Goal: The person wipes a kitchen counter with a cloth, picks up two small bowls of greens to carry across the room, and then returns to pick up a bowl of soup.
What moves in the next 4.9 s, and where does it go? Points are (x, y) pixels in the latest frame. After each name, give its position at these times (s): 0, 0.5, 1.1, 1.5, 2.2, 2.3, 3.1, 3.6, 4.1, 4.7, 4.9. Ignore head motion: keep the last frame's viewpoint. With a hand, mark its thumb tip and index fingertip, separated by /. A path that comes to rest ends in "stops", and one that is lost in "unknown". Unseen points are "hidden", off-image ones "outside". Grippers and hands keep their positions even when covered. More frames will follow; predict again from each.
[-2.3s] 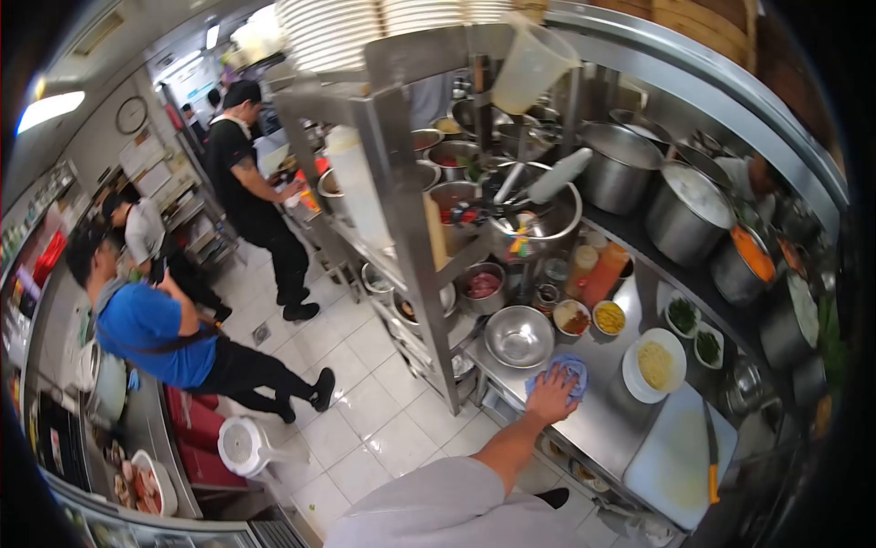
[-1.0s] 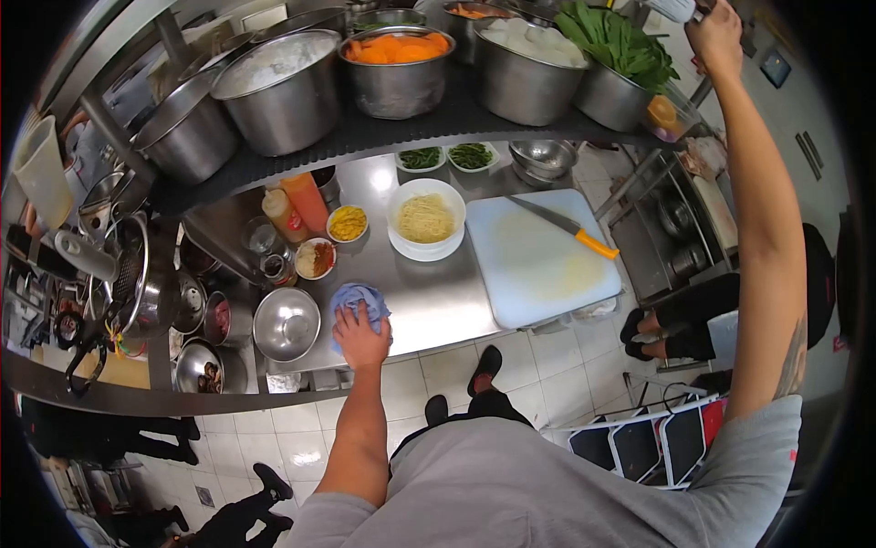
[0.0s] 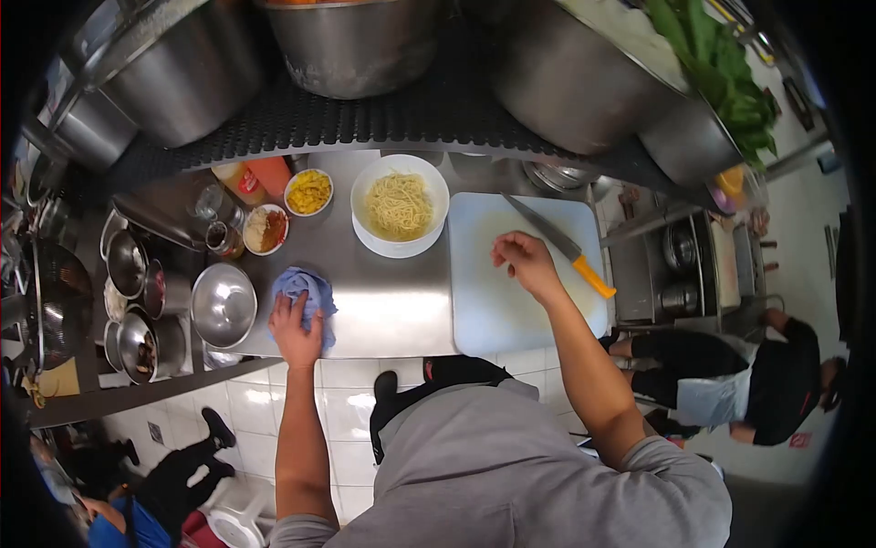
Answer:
small white square bowl of leafy greens: (408, 126) (408, 126) hidden hidden (347, 363) (335, 418) (233, 489) (206, 485) (135, 443) (108, 424) (102, 426)
small white square bowl of green stalks: (474, 137) (474, 137) (490, 151) (502, 162) (465, 264) (414, 315) (202, 436) (141, 418) (101, 388) (73, 395) (68, 407)
left hand: (318, 313)/(303, 294) (333, 235)/(323, 223) (374, 121)/(367, 116) (391, 96)/(389, 94) (322, 409)/(322, 395) (320, 458)/(321, 449) (250, 512)/(246, 508) (215, 509)/(214, 505) (141, 465)/(140, 462) (112, 432)/(112, 434) (105, 428)/(106, 429)
right hand: (500, 245)/(494, 243) (506, 147)/(503, 144) (504, 134)/(503, 133) (545, 156)/(539, 151) (509, 237)/(502, 227) (458, 276)/(451, 267) (209, 410)/(212, 412) (143, 397)/(148, 400) (104, 370)/(109, 371) (70, 376)/(75, 378) (64, 386)/(69, 388)

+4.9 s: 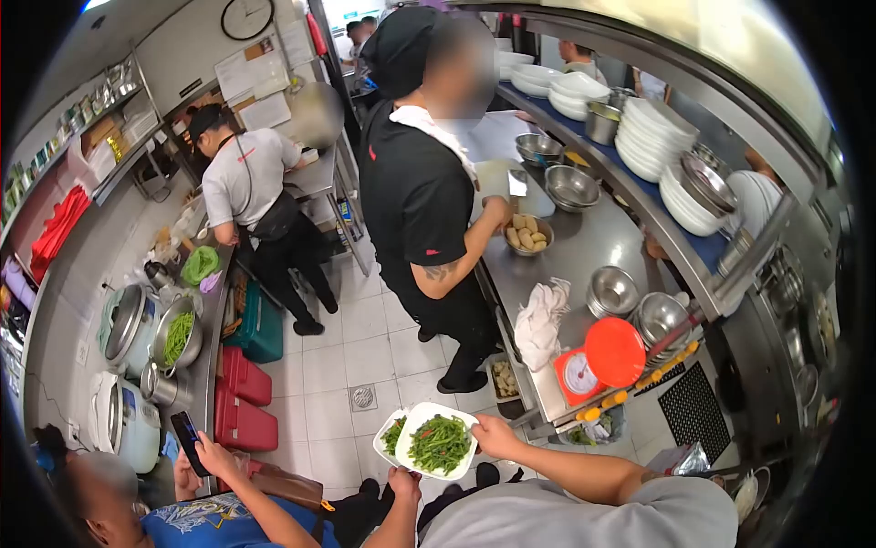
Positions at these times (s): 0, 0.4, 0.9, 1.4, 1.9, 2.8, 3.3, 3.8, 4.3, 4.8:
small white square bowl of leafy greens: (393, 437) (354, 402) (306, 366) (296, 331) (293, 281) (325, 180) (322, 163) (301, 169) (290, 165) (290, 165)
small white square bowl of green stalks: (438, 443) (389, 396) (331, 338) (332, 283) (343, 243) (373, 198) (375, 189) (381, 184) (378, 178) (363, 160)
left hand: (405, 464)/(401, 461) (371, 422)/(375, 415) (324, 387)/(328, 382) (297, 356)/(301, 354) (286, 309)/(286, 306) (318, 202)/(321, 201) (320, 182)/(321, 182) (303, 182)/(304, 185) (301, 178)/(305, 181) (351, 166)/(356, 169)
right hand: (473, 425)/(470, 430) (421, 380)/(421, 386) (359, 326)/(359, 333) (357, 278)/(357, 285) (364, 245)/(363, 251) (386, 203)/(385, 205) (387, 193)/(386, 195) (389, 191)/(389, 194) (387, 186)/(387, 188) (374, 166)/(374, 169)

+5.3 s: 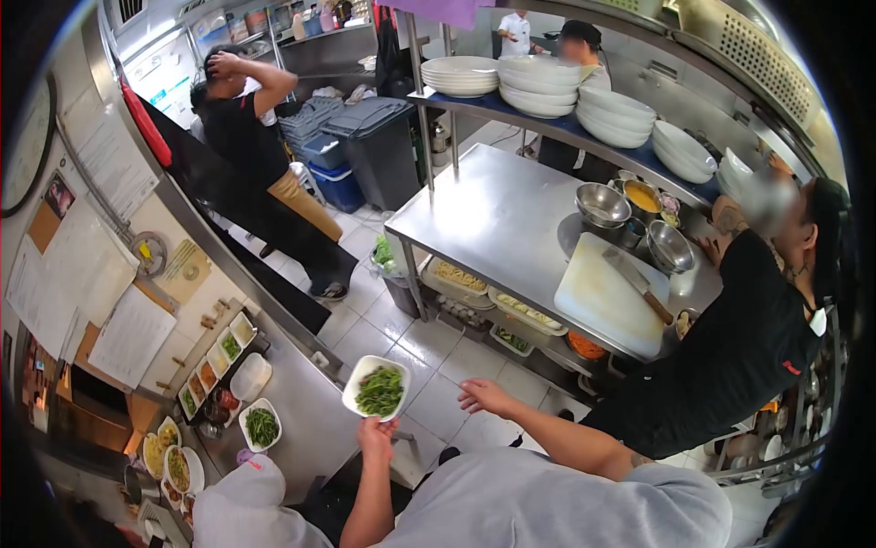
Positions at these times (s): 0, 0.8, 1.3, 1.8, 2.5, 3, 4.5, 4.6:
small white square bowl of green stalks: (378, 389) (304, 424) (305, 423) (305, 423) (305, 423) hidden hidden hidden
left hand: (377, 417)/(380, 408) (315, 439)/(318, 435) (344, 446)/(351, 444) (433, 450)/(430, 436) (467, 420)/(455, 419) (464, 453)/(461, 445) (619, 493)/(609, 485) (624, 499)/(615, 491)
right hand: (462, 384)/(459, 388) (556, 436)/(559, 442) (554, 432)/(561, 438) (563, 469)/(568, 476) (587, 509)/(587, 507) (595, 520)/(589, 524) outside outside

